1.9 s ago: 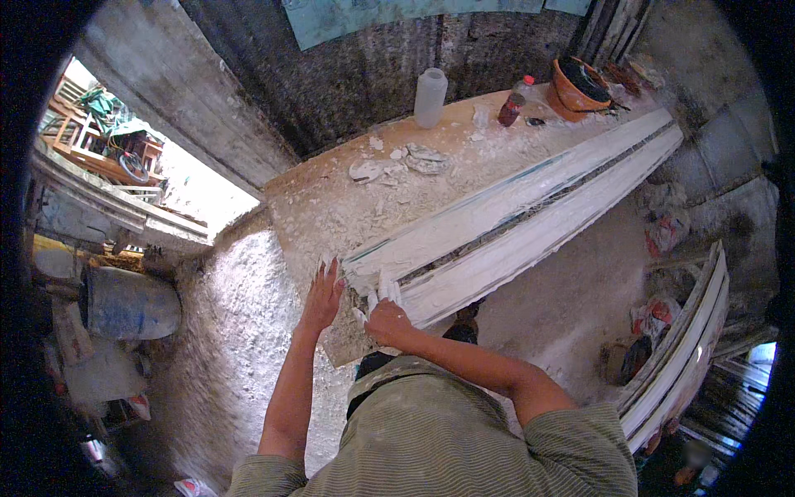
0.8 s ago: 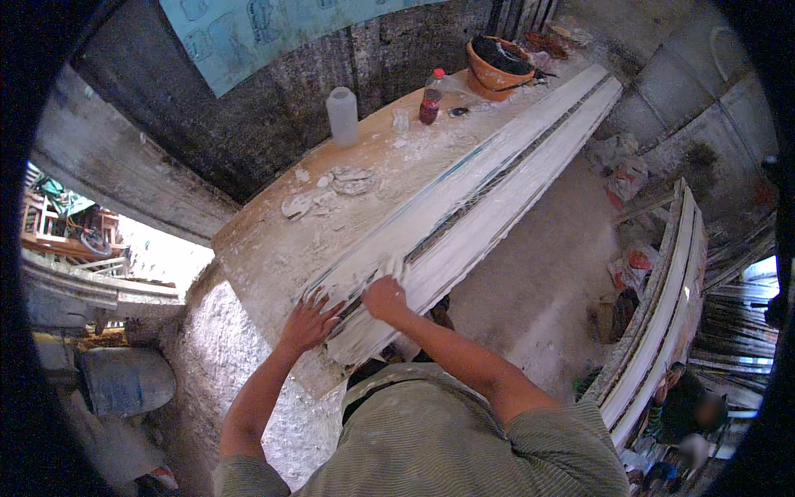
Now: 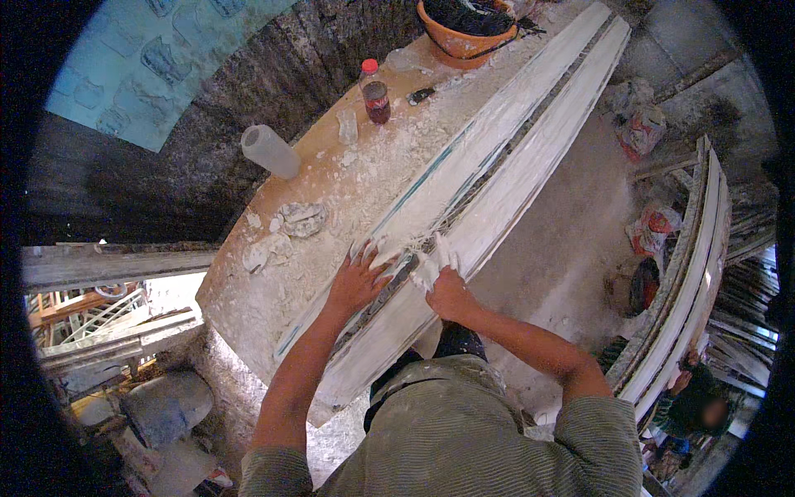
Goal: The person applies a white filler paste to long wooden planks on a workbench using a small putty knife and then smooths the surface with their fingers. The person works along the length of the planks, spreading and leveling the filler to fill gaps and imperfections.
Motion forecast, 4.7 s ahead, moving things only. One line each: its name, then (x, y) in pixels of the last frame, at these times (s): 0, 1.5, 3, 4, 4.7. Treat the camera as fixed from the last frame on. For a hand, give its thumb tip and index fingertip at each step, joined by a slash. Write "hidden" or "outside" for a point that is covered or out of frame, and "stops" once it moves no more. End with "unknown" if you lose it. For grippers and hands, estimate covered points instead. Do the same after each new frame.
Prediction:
white paste-covered spreading tool: (436, 262) (505, 127) (462, 188) (448, 209) (455, 161)
left hand: (389, 280)/(394, 257) (437, 216)/(436, 193) (441, 231)/(443, 209) (363, 325)/(343, 301) (409, 262)/(401, 226)
right hand: (427, 300)/(440, 283) (485, 144)/(498, 150) (472, 210)/(478, 204) (437, 236)/(451, 226) (439, 183)/(453, 184)

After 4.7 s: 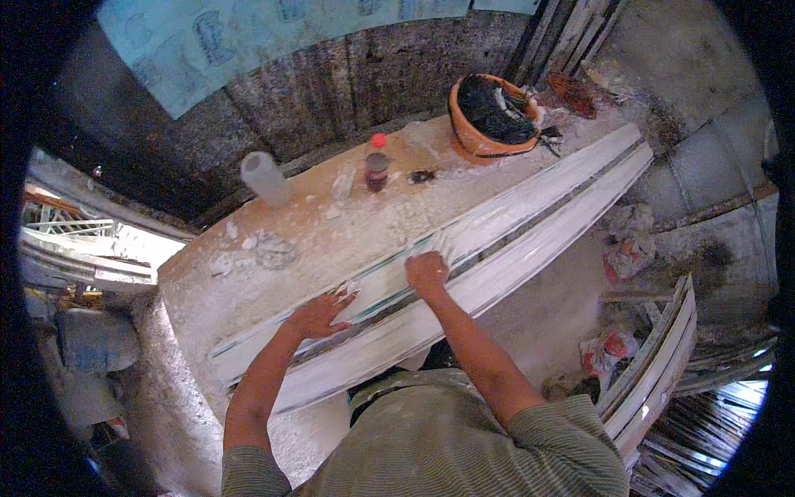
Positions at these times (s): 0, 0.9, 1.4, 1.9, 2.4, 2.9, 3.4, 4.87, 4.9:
white paste-covered spreading tool: (429, 248) (542, 193) (504, 225) (409, 302) (515, 211) (508, 228) (573, 178) (444, 271) (439, 273)
left hand: (352, 327)/(356, 292) (533, 218)/(527, 197) (478, 273)/(482, 248) (332, 346)/(337, 325) (445, 277)/(455, 259) (470, 261)/(476, 245) (540, 205)/(537, 193) (402, 302)/(396, 279) (396, 306)/(391, 283)
right hand: (406, 264)/(419, 268) (533, 203)/(537, 206) (492, 240)/(501, 241) (399, 334)/(411, 330) (505, 221)/(508, 227) (495, 237)/(500, 243) (564, 185)/(563, 191) (437, 289)/(438, 261) (428, 300)/(424, 270)

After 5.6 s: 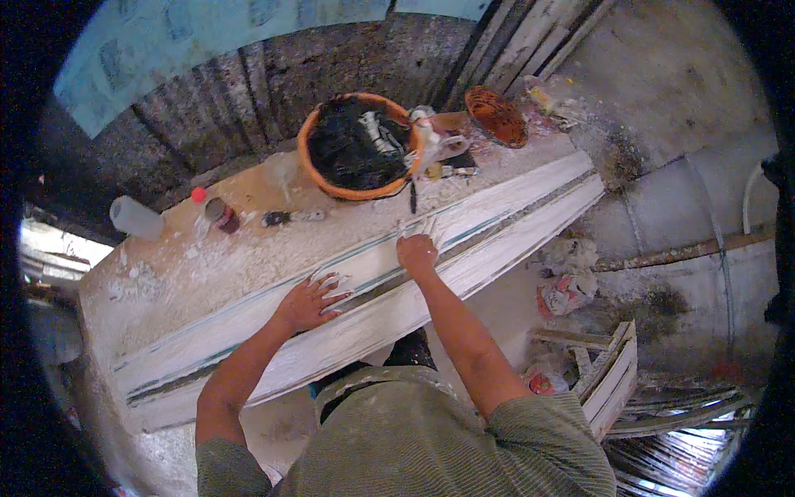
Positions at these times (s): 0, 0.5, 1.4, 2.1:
white paste-covered spreading tool: (415, 231) (517, 198) (522, 202) (582, 167)
left hand: (339, 313)/(350, 292) (435, 265)/(440, 249) (492, 232)/(491, 218) (554, 187)/(552, 177)
right hand: (399, 240)/(411, 246) (506, 205)/(507, 209) (513, 211)/(516, 213) (575, 172)/(575, 174)

